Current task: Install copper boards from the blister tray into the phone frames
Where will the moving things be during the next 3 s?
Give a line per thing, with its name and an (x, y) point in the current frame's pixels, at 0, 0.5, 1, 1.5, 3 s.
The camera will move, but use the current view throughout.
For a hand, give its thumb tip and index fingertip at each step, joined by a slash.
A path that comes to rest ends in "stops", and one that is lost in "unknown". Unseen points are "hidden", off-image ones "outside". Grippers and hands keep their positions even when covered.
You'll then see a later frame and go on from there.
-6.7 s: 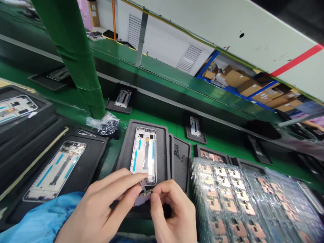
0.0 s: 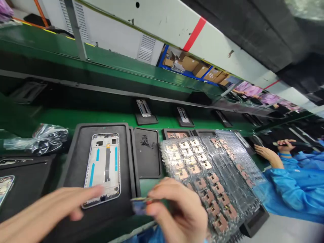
copper circuit board: (143, 205) (92, 188) (58, 177) (53, 185) (76, 211)

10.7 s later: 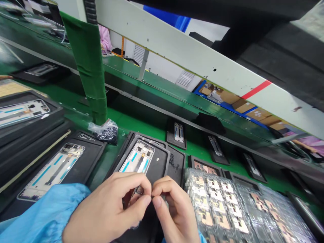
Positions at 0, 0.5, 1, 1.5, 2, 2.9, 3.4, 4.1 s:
copper circuit board: (137, 196) (136, 181) (135, 181) (136, 180) (136, 177) (137, 180) (143, 185) (170, 156)
left hand: (150, 194)/(144, 208) (140, 173)/(144, 168) (136, 171)/(146, 165) (140, 171)/(148, 164) (142, 168)/(148, 158) (143, 171)/(150, 161) (121, 200)/(141, 193) (145, 165)/(149, 150)
right hand: (156, 194)/(151, 199) (149, 183)/(145, 192) (142, 181)/(140, 189) (139, 185)/(141, 197) (141, 184)/(139, 191) (138, 186)/(143, 198) (148, 203)/(143, 203) (169, 162)/(170, 150)

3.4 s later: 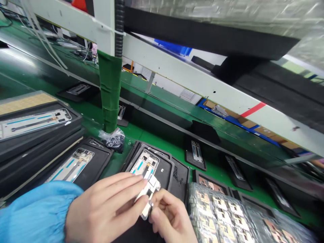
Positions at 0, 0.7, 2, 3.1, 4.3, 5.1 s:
copper circuit board: (149, 192) (174, 166) (172, 183) (131, 170) (142, 181) (141, 179)
left hand: (130, 204)/(148, 200) (150, 174)/(155, 159) (144, 188)/(150, 175) (133, 156)/(134, 158) (150, 183)/(147, 196) (144, 179)/(152, 171)
right hand: (154, 208)/(148, 211) (173, 173)/(175, 161) (174, 189)/(178, 167) (162, 177)/(159, 175) (158, 191)/(152, 191) (151, 188)/(148, 198)

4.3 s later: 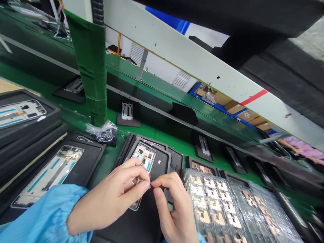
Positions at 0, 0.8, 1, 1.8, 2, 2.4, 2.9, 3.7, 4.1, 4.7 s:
copper circuit board: (140, 179) (139, 176) (141, 175) (142, 174) (141, 173) (140, 172) (142, 174) (141, 176) (141, 175) (141, 173)
left hand: (149, 180)/(147, 193) (142, 176)/(150, 166) (140, 172)/(148, 163) (142, 174)/(151, 164) (141, 174)/(146, 161) (141, 172)/(145, 160) (140, 178)/(147, 167) (143, 180)/(145, 167) (141, 179)/(147, 168) (143, 177)/(145, 165)
right hand: (158, 187)/(152, 188) (150, 185)/(147, 194) (147, 182)/(143, 191) (145, 181)/(144, 192) (145, 180)/(144, 191) (145, 179)/(143, 190) (147, 179)/(148, 191) (143, 183)/(144, 194) (145, 179)/(147, 193) (145, 178)/(146, 191)

